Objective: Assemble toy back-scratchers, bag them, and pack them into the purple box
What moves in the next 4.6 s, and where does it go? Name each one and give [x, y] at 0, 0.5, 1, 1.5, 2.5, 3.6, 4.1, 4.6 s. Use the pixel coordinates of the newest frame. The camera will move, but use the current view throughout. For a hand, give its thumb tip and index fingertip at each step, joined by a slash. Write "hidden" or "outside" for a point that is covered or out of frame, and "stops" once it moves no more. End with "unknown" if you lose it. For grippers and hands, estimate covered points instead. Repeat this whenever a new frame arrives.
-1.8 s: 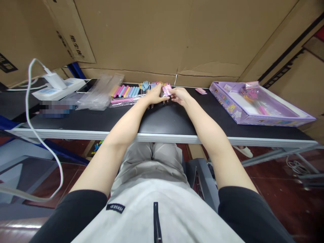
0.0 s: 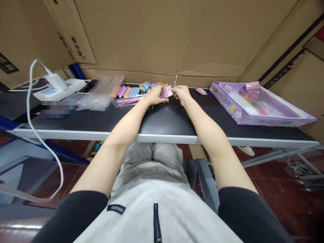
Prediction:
clear bag with pink back-scratcher: [140, 99] [140, 98] [140, 98] [141, 98] hidden [145, 83] [146, 81] [148, 80]
pink label card: [168, 91] [168, 91] [167, 91] [170, 88] hidden [120, 76] [119, 77] [122, 74]
right hand: [171, 90]/[173, 91] [170, 88]/[172, 90] [170, 89]/[170, 92] [172, 89]/[172, 90] [157, 89]/[160, 92] [163, 91]/[164, 89] [164, 83]/[168, 85] [168, 83]/[172, 84]

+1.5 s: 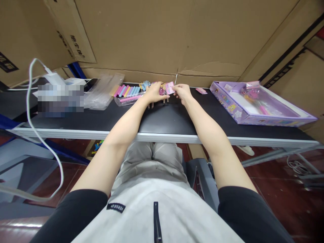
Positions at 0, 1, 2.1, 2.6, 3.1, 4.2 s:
clear bag with pink back-scratcher: [141, 97] hidden [145, 82] [146, 80] [148, 79] [151, 83]
pink label card: [170, 88] hidden [120, 75] [119, 76] [122, 73] [136, 74]
right hand: [172, 88]/[173, 89] [157, 88]/[160, 91] [163, 90]/[164, 89] [164, 82]/[168, 84] [168, 83]/[172, 83] [161, 95]/[158, 89]

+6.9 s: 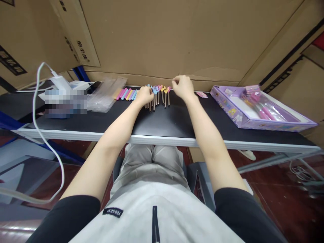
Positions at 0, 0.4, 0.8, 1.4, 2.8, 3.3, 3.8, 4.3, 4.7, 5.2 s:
blue claw on telescopic metal rod: [155, 97] [155, 97] [155, 96] [169, 91] [173, 89] [178, 86] [188, 86] [189, 86] [188, 86] [185, 86]
light blue handle grip: [136, 95] [136, 95] [136, 95] [136, 95] [144, 85] [160, 89] stops
left hand: [152, 95]/[153, 96] [158, 102]/[156, 101] [155, 100]/[155, 98] [164, 96]/[163, 99] [141, 90]/[141, 88] [153, 90]/[152, 89] [153, 92]/[153, 91] [153, 91]/[152, 90] [153, 91]/[152, 91] [157, 90]/[154, 93]

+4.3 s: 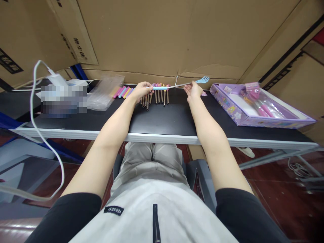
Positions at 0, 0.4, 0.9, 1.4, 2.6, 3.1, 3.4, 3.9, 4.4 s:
blue claw on telescopic metal rod: [188, 84] [187, 83] [184, 83] [185, 82] [175, 84] [170, 84] [164, 88] [161, 92] [170, 86]
light blue handle grip: [160, 88] [160, 89] [159, 89] [159, 87] [161, 92] [157, 101] [158, 104] [158, 105] [158, 101]
left hand: [152, 89]/[151, 88] [152, 89]/[151, 88] [156, 88]/[153, 91] [157, 86]/[152, 89] [161, 94]/[157, 96] [162, 96]/[158, 99] [161, 98]/[156, 100] [161, 100]/[157, 102] [161, 99]/[159, 98]
right hand: [190, 77]/[191, 83] [190, 76]/[190, 82] [185, 76]/[186, 83] [186, 75]/[188, 84] [171, 84]/[174, 88] [168, 86]/[168, 90] [163, 93]/[164, 96] [161, 96]/[163, 99] [172, 83]/[173, 88]

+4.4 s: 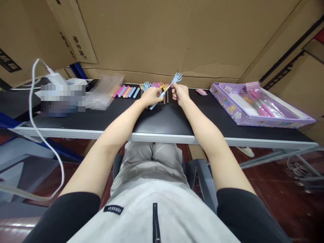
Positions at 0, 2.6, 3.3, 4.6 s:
blue claw on telescopic metal rod: [170, 85] [179, 84] [175, 78] [179, 80]
light blue handle grip: [157, 101] [141, 82] [149, 79] [170, 94]
left hand: [161, 98]/[159, 98] [141, 81]/[142, 83] [150, 78]/[149, 82] [166, 93]/[164, 97]

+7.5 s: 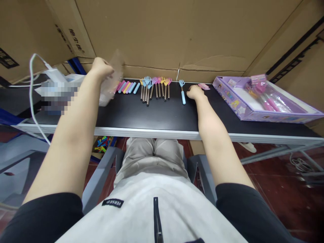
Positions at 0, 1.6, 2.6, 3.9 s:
empty clear plastic bag: [112, 74] [140, 76] [145, 80] [140, 85]
left hand: [117, 70]/[112, 66] [125, 72]/[125, 71] [123, 77]/[124, 74] [149, 87]/[154, 85]
right hand: [188, 93]/[189, 89] [168, 84]/[170, 80] [170, 87]/[169, 85] [165, 80]/[165, 85]

